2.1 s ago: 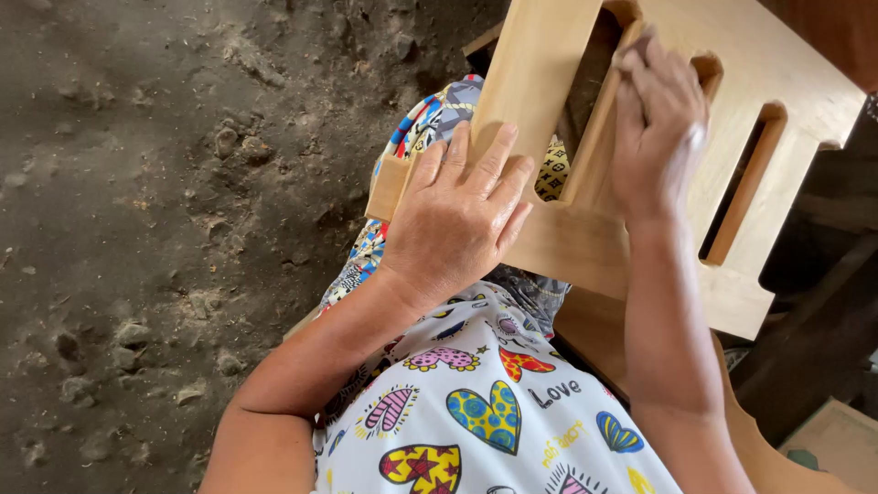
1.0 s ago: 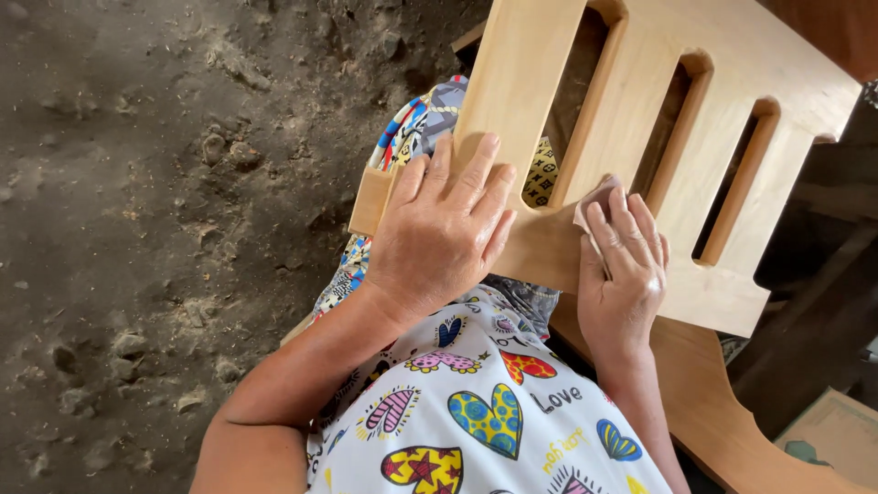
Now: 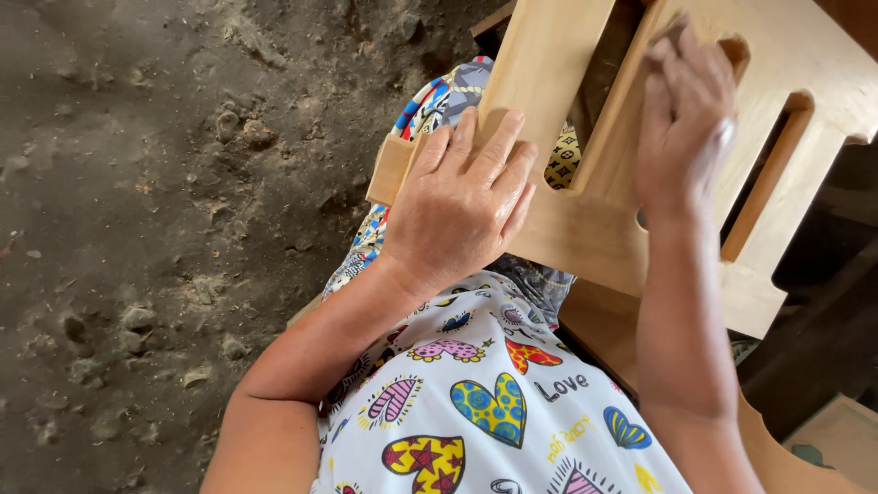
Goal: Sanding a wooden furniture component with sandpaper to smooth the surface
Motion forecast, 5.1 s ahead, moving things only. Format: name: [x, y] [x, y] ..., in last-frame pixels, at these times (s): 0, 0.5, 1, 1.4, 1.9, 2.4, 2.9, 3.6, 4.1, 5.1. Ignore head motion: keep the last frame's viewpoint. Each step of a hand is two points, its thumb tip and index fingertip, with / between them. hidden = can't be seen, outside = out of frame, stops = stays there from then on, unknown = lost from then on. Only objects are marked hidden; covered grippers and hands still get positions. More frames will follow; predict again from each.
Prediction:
slotted light wooden panel: [686, 134] [678, 125] [678, 138] [687, 124] [696, 123] [711, 135] [728, 119] [731, 121] stops
folded brown sandpaper: [669, 38] [585, 163] [636, 67] [618, 121] [589, 207] [708, 92] [717, 156] [715, 176] [684, 206] [692, 211]
left hand: [531, 179]/[526, 147] [528, 181]/[523, 143] [527, 176]/[526, 138] [524, 167]/[526, 131] [527, 172]/[528, 135] [525, 172]/[528, 139] [529, 167]/[532, 135] [533, 160]/[533, 130] [530, 164]/[527, 133] [537, 159]/[535, 130]
right hand: [659, 65]/[646, 47] [577, 195]/[574, 169] [626, 92]/[624, 68] [625, 155]/[618, 120] [584, 236]/[576, 205] [693, 138]/[693, 104] [703, 190]/[711, 161] [694, 206]/[712, 182] [659, 231]/[678, 208] [677, 234]/[680, 215]

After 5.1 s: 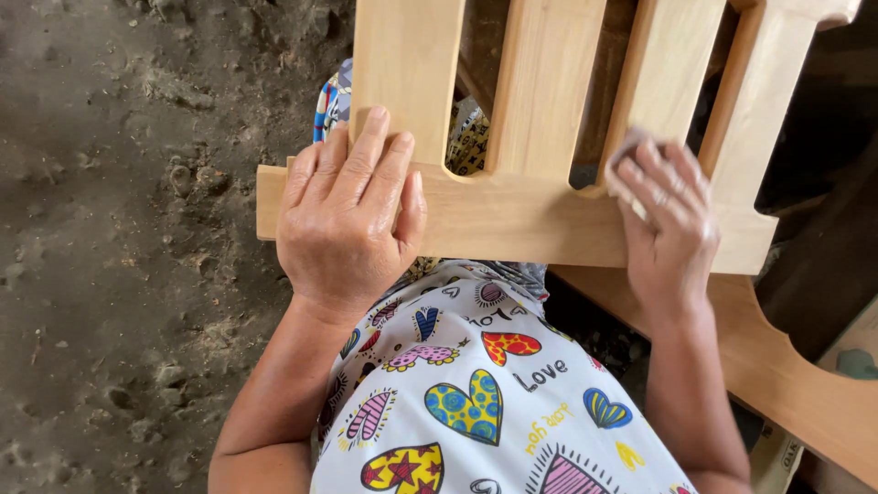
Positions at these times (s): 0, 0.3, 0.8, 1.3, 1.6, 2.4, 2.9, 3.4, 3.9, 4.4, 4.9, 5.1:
slotted light wooden panel: [606, 77] [606, 91] [622, 73] [640, 58] [648, 48] [652, 57] [652, 59] [642, 86] [647, 109] [651, 108] [660, 86] [671, 81]
folded brown sandpaper: [631, 159] [684, 10] [732, 195] [783, 35] [715, 200] [791, 160] [730, 137] [785, 27] [584, 203] [367, 143] [417, 35] outside
left hand: [415, 169]/[405, 137] [408, 176]/[401, 145] [408, 174]/[401, 140] [404, 172]/[405, 140] [409, 166]/[406, 133] [406, 161]/[405, 123] [408, 166]/[407, 130] [414, 168]/[412, 134] [546, 268]/[495, 126] [377, 180]/[395, 141] [440, 101]/[469, 50] [455, 39]/outside
right hand: [621, 189]/[620, 166] [674, 39]/[673, 6] [724, 224]/[724, 200] [764, 75]/[772, 37] [699, 220]/[707, 201] [777, 180]/[788, 150] [736, 184]/[726, 139] [772, 68]/[774, 34] [623, 207]/[616, 238] [459, 265]/[483, 178] [491, 264]/[504, 175] [491, 264]/[507, 176]

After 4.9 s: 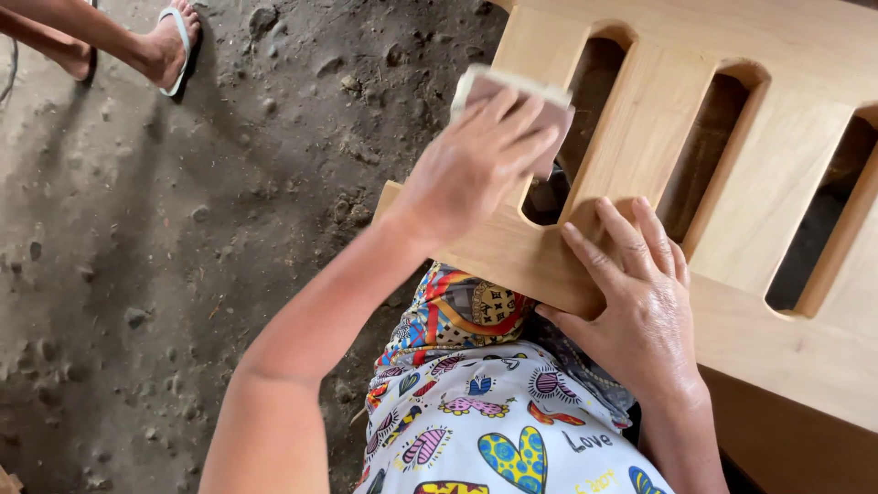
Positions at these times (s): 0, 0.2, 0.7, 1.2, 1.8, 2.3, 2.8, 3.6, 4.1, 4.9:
slotted light wooden panel: [700, 162] [709, 158] [715, 153] [710, 163] [706, 169] [706, 161] [724, 180] [717, 176] [706, 172] [684, 172]
folded brown sandpaper: [513, 115] [544, 59] [490, 184] [524, 112] [553, 55] [485, 188] [533, 104] [555, 64] [502, 132] [612, 291]
left hand: [525, 165]/[552, 128] [549, 123]/[582, 71] [505, 239]/[522, 205] [529, 165]/[562, 127] [568, 104]/[587, 72] [503, 236]/[522, 207] [534, 152]/[569, 119] [561, 109]/[589, 71] [507, 173]/[537, 146] [605, 336]/[641, 326]
right hand: [545, 310]/[567, 230] [544, 308]/[569, 230] [546, 309]/[566, 233] [546, 310]/[568, 234] [546, 310]/[569, 232] [544, 307]/[567, 230] [541, 301]/[573, 242] [566, 311]/[584, 238] [586, 308]/[593, 241] unknown

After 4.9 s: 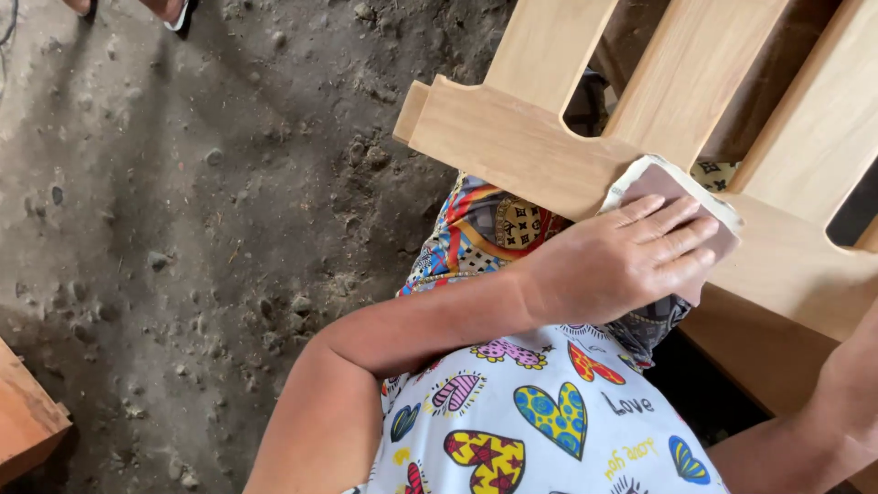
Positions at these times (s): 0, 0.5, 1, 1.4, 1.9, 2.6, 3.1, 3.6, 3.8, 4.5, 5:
slotted light wooden panel: [761, 83] [743, 92] [750, 94] [743, 110] [791, 103] [770, 114] [789, 106] [784, 104] [781, 102] [773, 109] [771, 112]
folded brown sandpaper: [672, 217] [523, 145] [575, 142] [583, 154] [766, 213] outside outside [823, 244] outside outside [757, 219]
left hand: [660, 266]/[703, 254] [576, 224]/[577, 182] [591, 207]/[617, 183] [620, 238]/[637, 193] [656, 232]/[694, 185] [545, 125]/[546, 71] [553, 120]/[552, 71] [541, 123]/[548, 73] [542, 122]/[549, 75] [539, 123]/[549, 77] [539, 128]/[550, 80]

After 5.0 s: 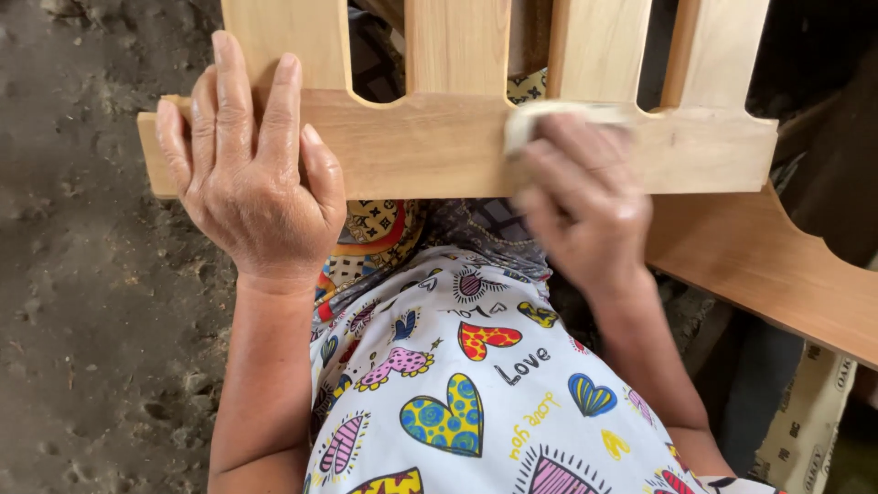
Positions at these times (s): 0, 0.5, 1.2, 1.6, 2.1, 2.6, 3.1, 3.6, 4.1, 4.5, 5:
slotted light wooden panel: [530, 25] [527, 31] [534, 36] [525, 25] [494, 25] [457, 33] [374, 43] [388, 39] outside outside [442, 32]
folded brown sandpaper: [562, 134] [530, 144] [578, 141] [539, 145] [447, 158] [571, 166] [517, 173] [385, 167] [705, 140] [569, 129] [275, 150]
left hand: [307, 126]/[292, 58] [302, 124]/[290, 59] [302, 121]/[292, 55] [303, 121]/[284, 62] [257, 128]/[240, 71] [229, 136]/[230, 88] [233, 189]/[194, 87] [248, 177]/[166, 75] [475, 246]/[435, 146] [396, 207]/[368, 127] [192, 187]/[131, 134]
right hand: [543, 176]/[528, 155] [500, 184]/[501, 147] [550, 168]/[544, 145] [515, 176]/[513, 169] [432, 202]/[426, 168] [569, 198]/[555, 153] [496, 243]/[499, 165] [389, 200]/[362, 160] [689, 156]/[698, 114] [548, 175]/[562, 121] [298, 233]/[244, 164]

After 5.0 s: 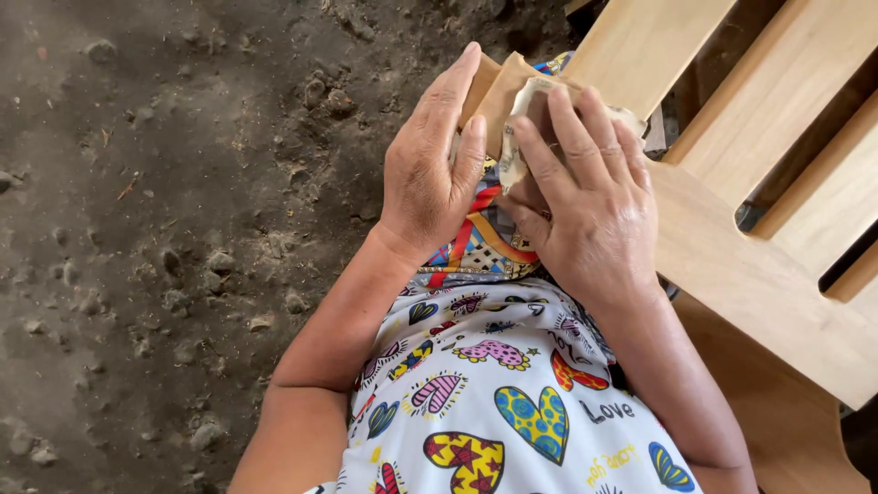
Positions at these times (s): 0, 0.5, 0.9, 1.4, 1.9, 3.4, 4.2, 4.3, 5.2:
slotted light wooden panel: [796, 137] [765, 139] [815, 136] [866, 154] outside [794, 163] [774, 163] [768, 159] [805, 126]
folded brown sandpaper: [551, 132] [675, 235] [546, 151] [778, 281] [765, 303] [526, 117] [569, 147] [668, 225] outside
left hand: [475, 119]/[471, 54] [468, 123]/[474, 64] [479, 140]/[474, 63] [586, 185]/[570, 83] [770, 347]/[795, 190] [542, 168]/[561, 137] [591, 203]/[625, 174] [656, 274]/[694, 247] outside
right hand: [505, 202]/[523, 127] [611, 275]/[644, 224] [500, 227]/[514, 150] [714, 302]/[752, 274] [842, 344]/[782, 296] [702, 318]/[787, 275] [690, 321]/[775, 271] [688, 318]/[767, 270] [681, 302]/[774, 253]

